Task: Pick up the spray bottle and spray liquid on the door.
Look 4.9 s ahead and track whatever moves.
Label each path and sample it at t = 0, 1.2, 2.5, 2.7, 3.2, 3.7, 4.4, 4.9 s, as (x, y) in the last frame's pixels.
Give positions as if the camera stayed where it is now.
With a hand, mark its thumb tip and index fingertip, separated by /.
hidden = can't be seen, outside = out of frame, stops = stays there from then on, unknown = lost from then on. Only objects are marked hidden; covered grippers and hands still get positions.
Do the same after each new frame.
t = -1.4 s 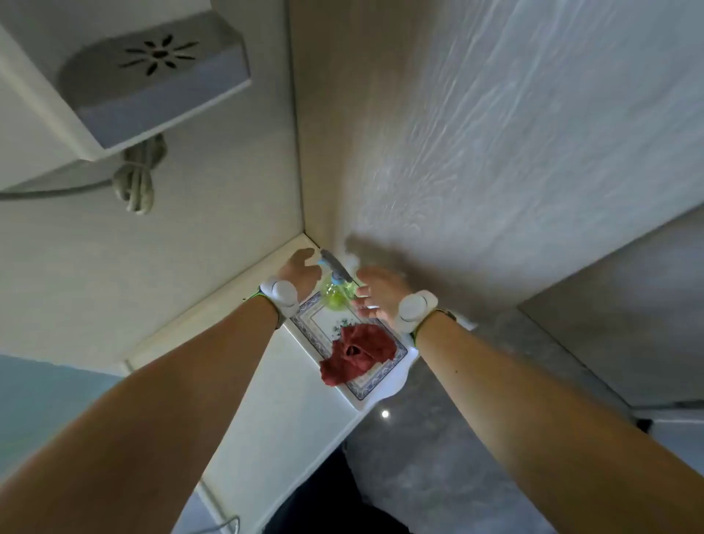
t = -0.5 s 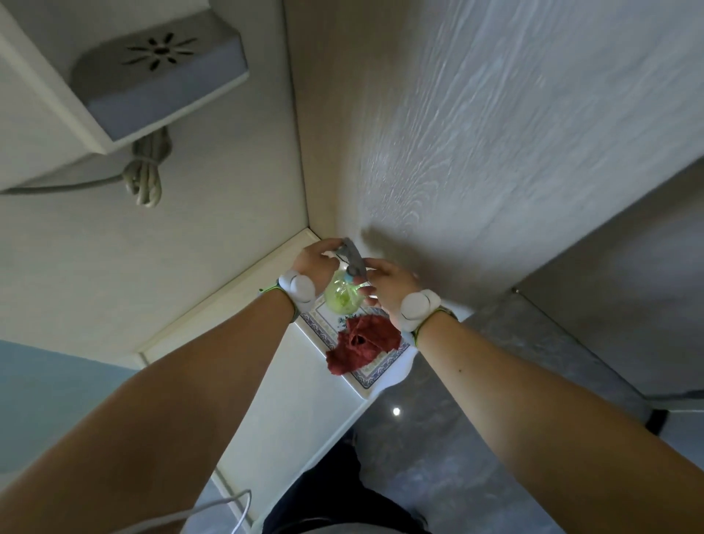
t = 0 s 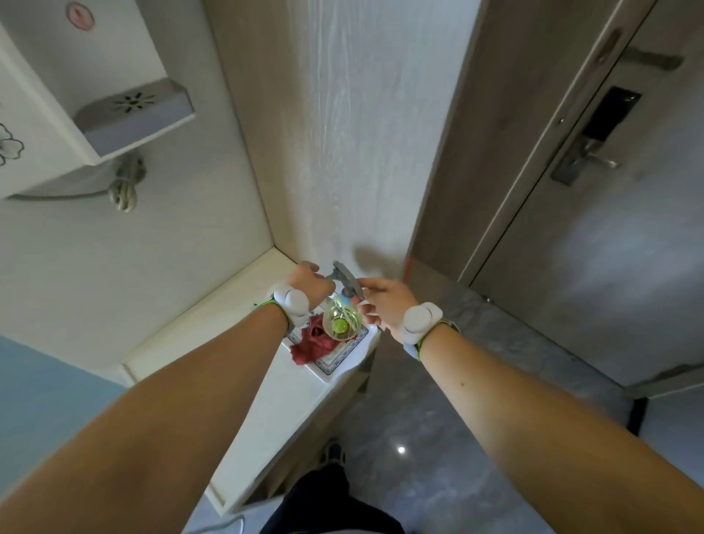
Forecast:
green spray bottle: (342, 307) outside outside outside outside outside outside outside
left hand: (326, 283)/(323, 273) outside/(702, 296) outside outside outside outside outside outside
right hand: (358, 292)/(347, 295) outside outside outside outside outside outside outside

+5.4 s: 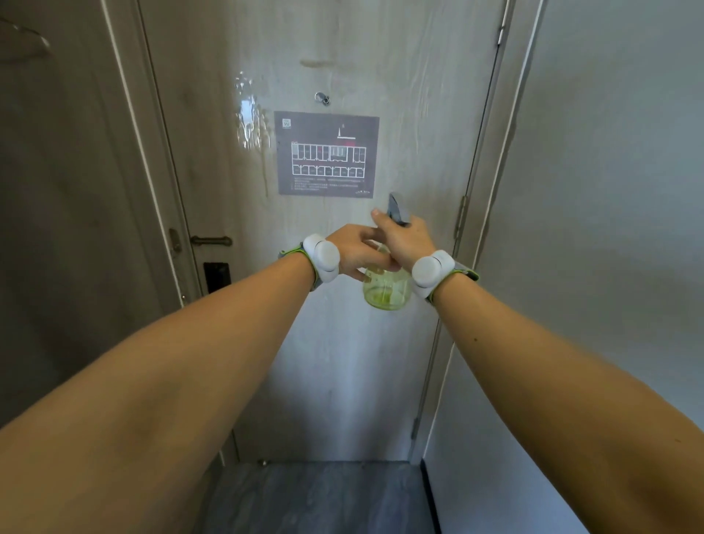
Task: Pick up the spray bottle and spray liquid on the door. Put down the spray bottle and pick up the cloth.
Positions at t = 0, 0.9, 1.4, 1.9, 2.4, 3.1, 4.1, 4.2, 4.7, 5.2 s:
green spray bottle: (388, 276) (245, 371) outside outside outside outside outside outside outside outside
left hand: (391, 266)/(395, 249) (238, 365)/(236, 325) outside/(94, 516) outside outside outside outside outside outside outside
right hand: (373, 213)/(374, 231) (212, 317)/(215, 323) (31, 513)/(43, 505) outside outside outside outside outside outside outside

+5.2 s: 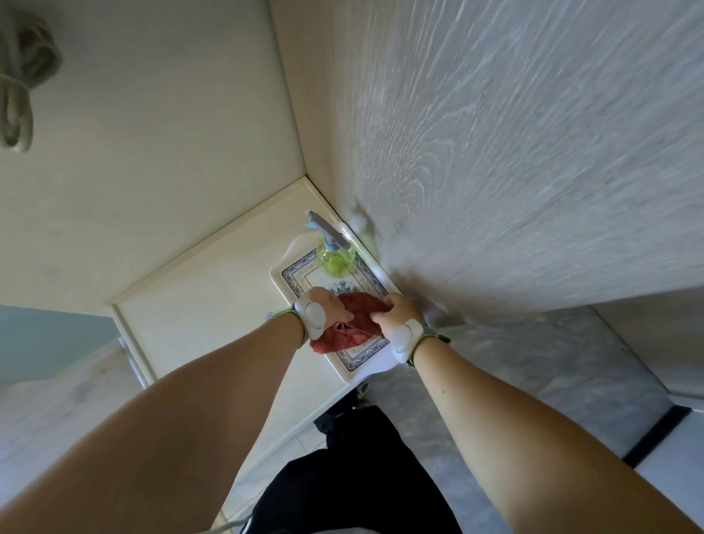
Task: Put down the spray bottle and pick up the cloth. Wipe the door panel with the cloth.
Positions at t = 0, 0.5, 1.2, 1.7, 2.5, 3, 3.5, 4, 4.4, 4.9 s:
red cloth: (352, 322) (354, 322) (419, 359) (517, 422) (675, 427) outside outside hidden hidden hidden
left hand: (350, 315)/(342, 314) (360, 303)/(352, 301) (417, 349)/(409, 342) (505, 405)/(520, 406) (701, 406)/outside outside unknown
right hand: (373, 315)/(377, 312) (380, 310)/(385, 311) (467, 338)/(449, 335) (597, 392)/(562, 383) outside outside unknown

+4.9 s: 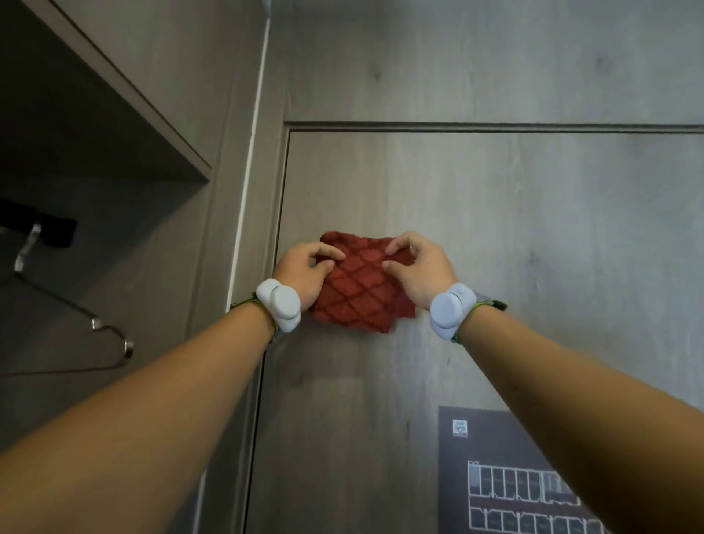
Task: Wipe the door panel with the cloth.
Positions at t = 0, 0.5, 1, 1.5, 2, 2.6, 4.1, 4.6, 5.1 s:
red cloth: (361, 282) (346, 249) (325, 249) (321, 250) (375, 251) (460, 252) outside outside outside
left hand: (330, 265)/(344, 261) (326, 242)/(330, 215) (306, 242)/(313, 212) (312, 250)/(310, 204) (370, 260)/(363, 213) (453, 261)/(446, 212) outside outside outside
right hand: (385, 267)/(391, 258) (359, 255)/(367, 236) (342, 254)/(335, 225) (329, 266)/(328, 225) (384, 267)/(380, 223) (469, 270)/(467, 222) outside outside outside

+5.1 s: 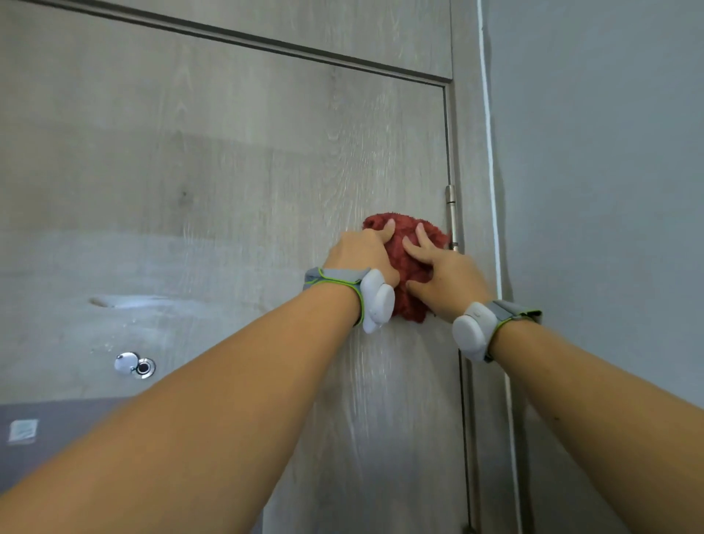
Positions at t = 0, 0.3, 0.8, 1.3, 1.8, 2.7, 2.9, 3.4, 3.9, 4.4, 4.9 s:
red cloth: (404, 264) (368, 264) (264, 250) (104, 241) outside outside outside outside outside (84, 346) (95, 347)
left hand: (391, 267)/(394, 215) (357, 267)/(360, 215) (257, 252)/(256, 200) (84, 249)/(100, 189) outside outside outside outside outside (66, 366)/(73, 277) (69, 367)/(111, 285)
right hand: (409, 284)/(400, 235) (375, 285)/(367, 235) (269, 267)/(265, 216) (115, 260)/(108, 203) outside outside outside outside (13, 386)/(20, 304) (101, 383)/(112, 308) (96, 376)/(122, 309)

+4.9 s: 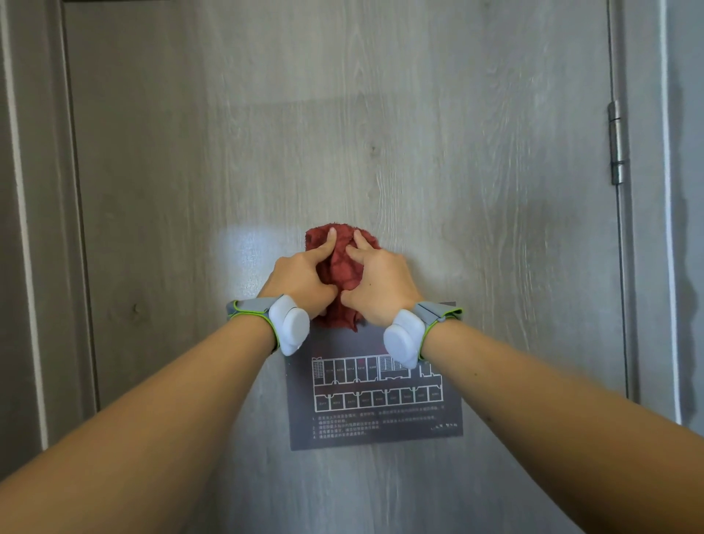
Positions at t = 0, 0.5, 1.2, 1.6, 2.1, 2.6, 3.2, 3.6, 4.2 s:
red cloth: (340, 273) (362, 273) (423, 269) (459, 265) (532, 263) (593, 259) (619, 292) (601, 312) (520, 309)
left hand: (328, 287)/(338, 228) (357, 288)/(361, 229) (419, 284)/(416, 223) (455, 280)/(449, 220) (528, 277)/(522, 218) (588, 268)/(584, 212) (615, 301)/(612, 245) (596, 323)/(597, 267) (519, 324)/(521, 264)
right hand: (350, 292)/(348, 246) (374, 293)/(370, 244) (444, 286)/(432, 238) (474, 284)/(466, 233) (552, 281)/(539, 229) (622, 278)/(606, 223) (644, 313)/(628, 260) (624, 334)/(609, 280) (537, 329)/(525, 277)

